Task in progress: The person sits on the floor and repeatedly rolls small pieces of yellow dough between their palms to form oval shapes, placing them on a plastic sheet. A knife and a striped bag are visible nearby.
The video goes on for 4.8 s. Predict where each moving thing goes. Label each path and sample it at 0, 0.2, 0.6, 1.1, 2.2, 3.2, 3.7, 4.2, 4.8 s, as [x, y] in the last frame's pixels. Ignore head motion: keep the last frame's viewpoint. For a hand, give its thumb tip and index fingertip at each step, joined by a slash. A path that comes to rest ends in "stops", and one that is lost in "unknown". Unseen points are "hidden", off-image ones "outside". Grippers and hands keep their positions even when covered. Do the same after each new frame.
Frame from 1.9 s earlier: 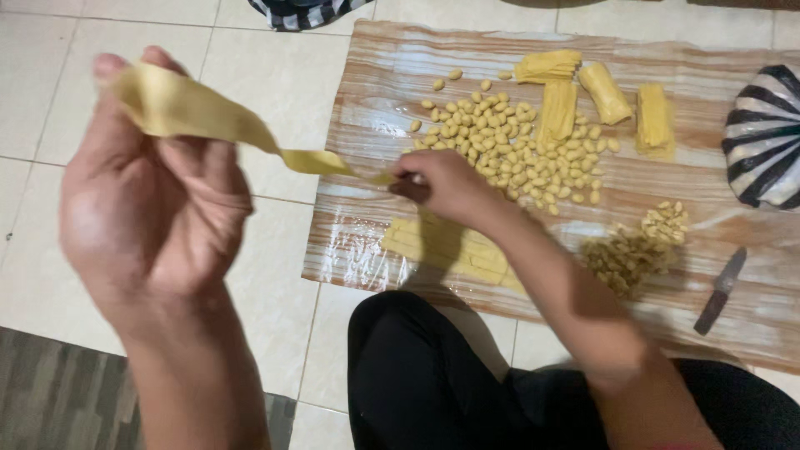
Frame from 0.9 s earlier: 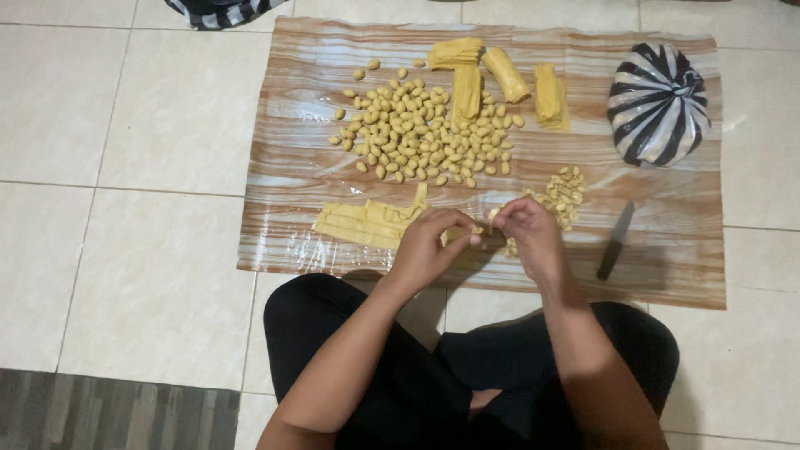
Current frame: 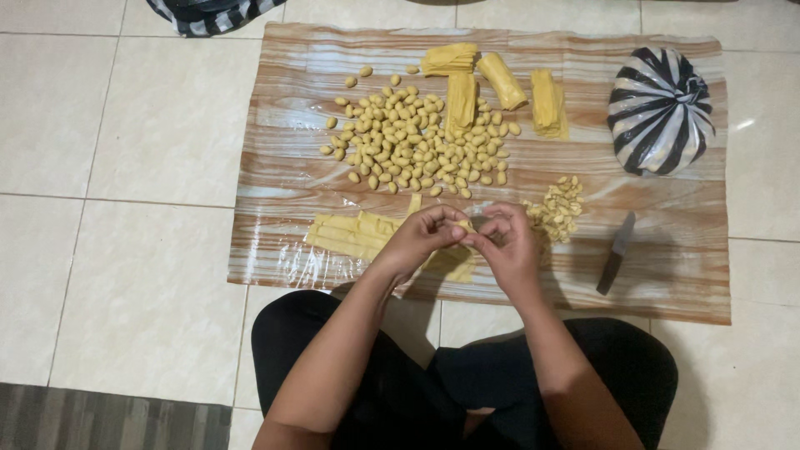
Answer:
long yellow dough strip: [460, 226] [459, 237] [461, 242] [472, 249] [490, 255] [444, 211] [463, 236] [456, 217] [459, 236]
peanut in yellow dough: hidden hidden hidden hidden hidden hidden [507, 217] [458, 216] [463, 235]
left hand: [463, 233]/[467, 222] [462, 228]/[469, 226] [462, 234]/[461, 232] [463, 228]/[469, 211] [487, 273]/[491, 254] [444, 221]/[439, 218] [465, 249]/[455, 235] [464, 231]/[463, 219] [458, 236]/[457, 233]
right hand: [466, 235]/[485, 211] [463, 244]/[465, 226] [469, 245]/[476, 237] [470, 243]/[472, 209] [500, 237]/[500, 240] [525, 222]/[518, 217] [509, 219]/[516, 223] [459, 229]/[468, 211] [467, 240]/[470, 238]

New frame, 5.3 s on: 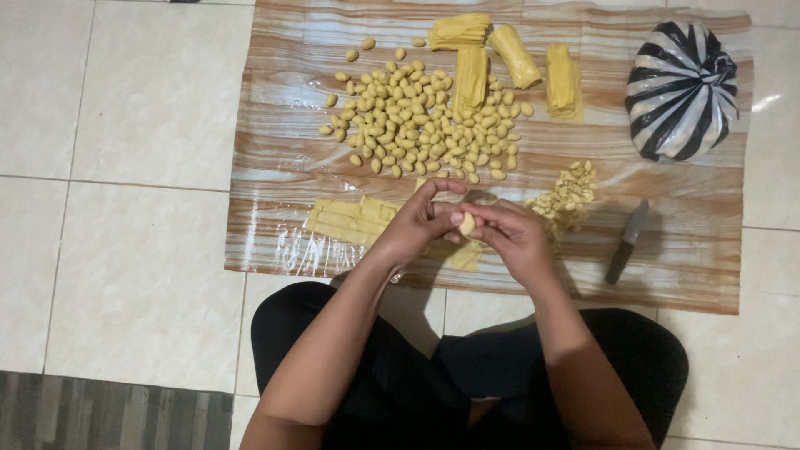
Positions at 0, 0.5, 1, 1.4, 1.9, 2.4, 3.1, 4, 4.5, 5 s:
long yellow dough strip: [462, 229] [465, 231] [483, 209] [442, 192] [456, 201] [458, 210] [460, 221] [476, 211] [479, 174] [467, 214]
left hand: [462, 212]/[463, 194] [468, 225]/[470, 225] [490, 224]/[482, 222] [450, 203]/[441, 200] [461, 197]/[453, 184] [465, 206]/[460, 199] [462, 209]/[460, 188] [477, 205]/[486, 197] [455, 177]/[470, 161] [477, 230]/[473, 210]
right hand: [470, 231]/[465, 207] [472, 238]/[474, 230] [512, 193]/[512, 183] [497, 205]/[497, 201] [462, 216]/[466, 199] [454, 227]/[469, 211] [468, 222]/[462, 193] [485, 209]/[487, 209] [497, 207]/[497, 202] [486, 205]/[494, 200]

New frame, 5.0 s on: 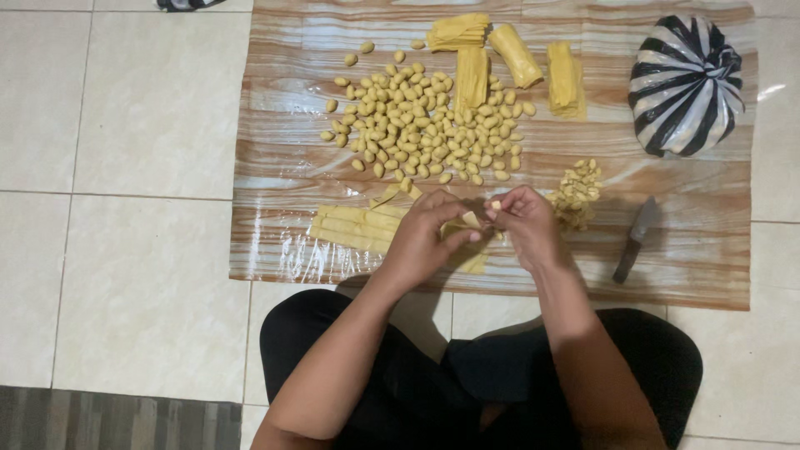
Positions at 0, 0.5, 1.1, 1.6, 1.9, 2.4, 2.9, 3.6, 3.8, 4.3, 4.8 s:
long yellow dough strip: [470, 220] [464, 215] [469, 226] [456, 230] [465, 227] [481, 223] [463, 213] [473, 226] [469, 230] [467, 230] [462, 234]
peanut in yellow dough: [496, 205] [466, 214] [474, 226] [462, 226] hidden hidden hidden hidden hidden hidden hidden
left hand: [480, 237]/[476, 216] [479, 227]/[475, 213] [467, 228]/[466, 218] [462, 223]/[450, 204] [460, 222]/[459, 223] [483, 230]/[479, 229] [470, 215]/[473, 220] [477, 224]/[481, 220] [468, 218]/[463, 201] [475, 239]/[473, 227] [466, 222]/[459, 213]
right hand: [490, 208]/[497, 203] [472, 224]/[479, 192] [474, 226]/[476, 224] [463, 232]/[464, 220] [467, 230]/[473, 227] [500, 221]/[497, 207] [491, 250]/[493, 238] [471, 231]/[471, 210] [461, 238]/[480, 225] [473, 231]/[474, 221] [468, 245]/[467, 218]

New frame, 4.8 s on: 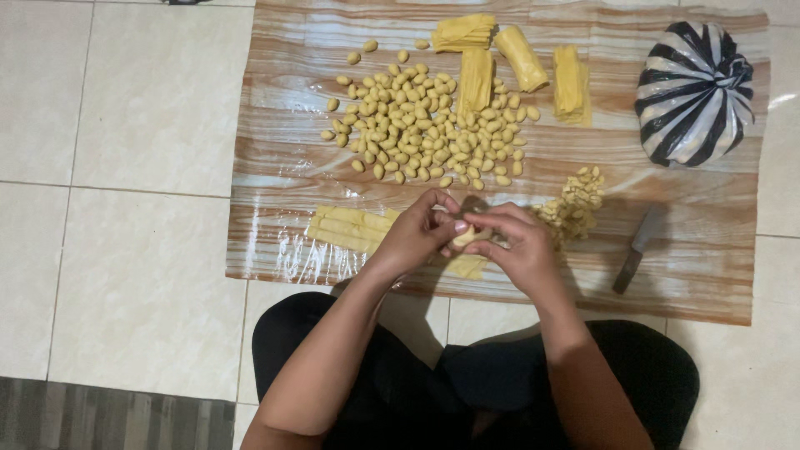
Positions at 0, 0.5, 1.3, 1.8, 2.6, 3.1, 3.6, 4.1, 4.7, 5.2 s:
long yellow dough strip: [462, 239] [461, 237] [454, 201] [446, 187] [481, 246] [492, 242] [484, 245] [483, 243] [493, 236] [502, 229]
left hand: [467, 227]/[460, 217] [468, 214]/[478, 207] [461, 215]/[455, 208] [456, 204]/[440, 185] [489, 232]/[483, 232] [490, 229]/[491, 211] [485, 235]/[480, 236] [479, 236]/[475, 216] [487, 237]/[481, 238] [505, 244]/[512, 247]
right hand: [468, 250]/[468, 223] [477, 244]/[478, 241] [567, 172]/[574, 168] [463, 215]/[463, 200] [490, 253]/[492, 237] [500, 240]/[497, 216] [487, 248]/[493, 241] [486, 248]/[483, 224] [481, 250]/[482, 244] [574, 148]/[582, 139]

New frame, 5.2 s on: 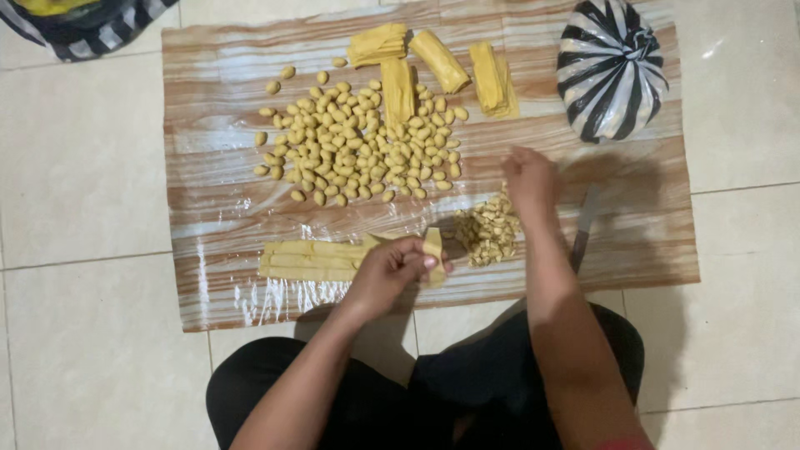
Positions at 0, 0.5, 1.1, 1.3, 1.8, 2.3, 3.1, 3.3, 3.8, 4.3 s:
long yellow dough strip: [432, 244] [426, 254] [417, 254] [427, 266] [421, 253] [401, 274] [402, 238] [390, 239] [398, 231] [404, 257]
peanut in yellow dough: hidden hidden [420, 253] [420, 253] [421, 252] [403, 271] [278, 3] stops
left hand: [435, 258]/[444, 260] [431, 271]/[417, 268] [415, 253]/[422, 250] [414, 254]/[414, 243] [420, 267]/[423, 247] [406, 259]/[400, 250] [409, 254]/[399, 262] [392, 243]/[389, 241] [408, 242]/[397, 232] [401, 245]/[408, 243]
right hand: [504, 158]/[511, 148] [464, 197]/[469, 192] [417, 264]/[418, 235] [414, 270]/[425, 242] [428, 253]/[430, 238] [411, 279]/[409, 259] [492, 217]/[492, 217] [463, 255]/[460, 250] [422, 248]/[424, 240] [410, 260]/[411, 246]

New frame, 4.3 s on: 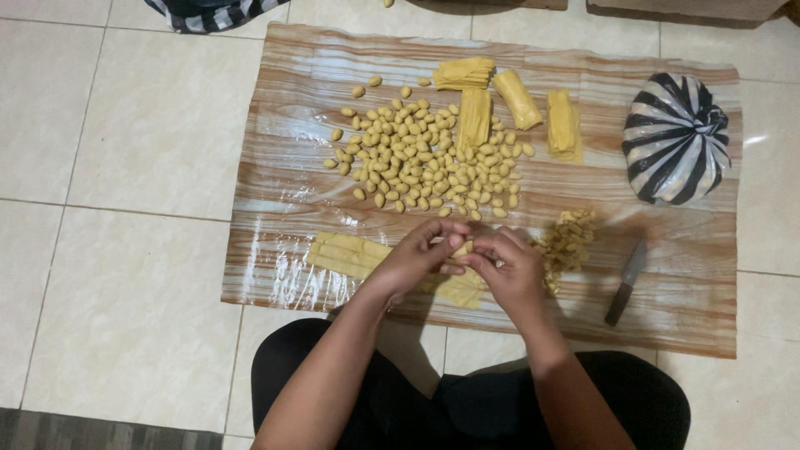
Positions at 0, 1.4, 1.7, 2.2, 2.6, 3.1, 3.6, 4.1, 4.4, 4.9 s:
long yellow dough strip: [460, 251] hidden [463, 268] [457, 237] [477, 255] [462, 245] [463, 254] [460, 257] [451, 256] [451, 251]
peanut in yellow dough: hidden hidden hidden hidden [484, 233] [463, 244] [468, 252] [464, 251] [456, 253] hidden
left hand: [460, 238]/[464, 239] [469, 278]/[460, 277] [471, 256]/[469, 234] [465, 246]/[456, 247] [480, 267]/[471, 253] [471, 257]/[470, 244] [464, 257]/[457, 253] [456, 244]/[456, 224] [456, 244]/[450, 234] [449, 236]/[452, 227]
right hand: [464, 256]/[468, 241] [466, 286]/[467, 279] [476, 277]/[478, 274] [496, 248]/[503, 241] [488, 242]/[490, 228] [468, 256]/[474, 229] [464, 259]/[466, 252] [466, 260]/[462, 235] [459, 262]/[460, 246] [451, 262]/[451, 259]

